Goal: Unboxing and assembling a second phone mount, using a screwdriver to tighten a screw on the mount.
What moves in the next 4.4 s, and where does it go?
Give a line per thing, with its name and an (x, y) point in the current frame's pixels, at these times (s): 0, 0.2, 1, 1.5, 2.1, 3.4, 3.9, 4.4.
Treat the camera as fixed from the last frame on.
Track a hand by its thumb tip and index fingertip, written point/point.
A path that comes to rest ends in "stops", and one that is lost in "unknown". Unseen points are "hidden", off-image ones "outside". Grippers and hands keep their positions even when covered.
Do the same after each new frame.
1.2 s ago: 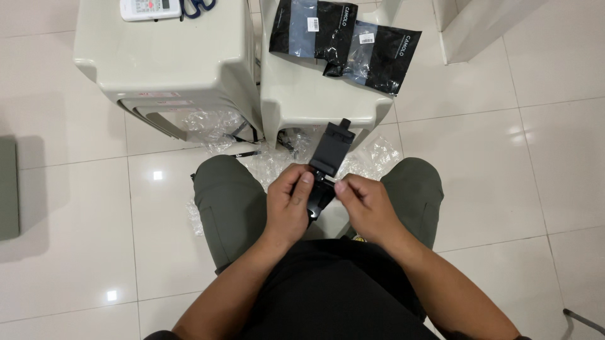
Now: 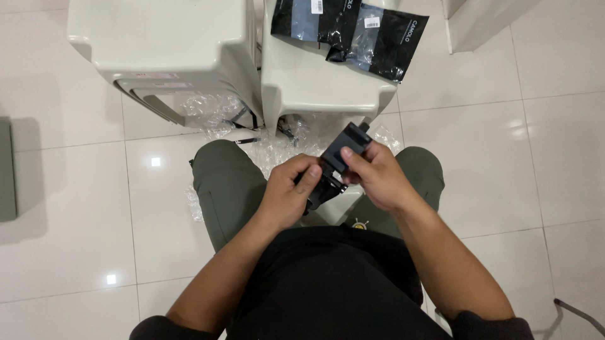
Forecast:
black phone mount: (336, 164) (334, 169) (330, 167) (327, 162) (326, 164) (320, 177) (313, 183) (312, 182)
left hand: (318, 164)/(327, 170) (307, 180)/(322, 149) (312, 158)/(328, 167) (298, 151)/(315, 161) (303, 151)/(319, 156) (317, 179)/(314, 163) (309, 186)/(306, 170) (307, 184)/(305, 169)
right hand: (343, 149)/(339, 154) (342, 148)/(341, 156) (337, 149)/(337, 156) (327, 182)/(338, 178) (337, 173)/(338, 172) (377, 146)/(360, 162) (353, 168)/(350, 164) (351, 179)/(350, 157)

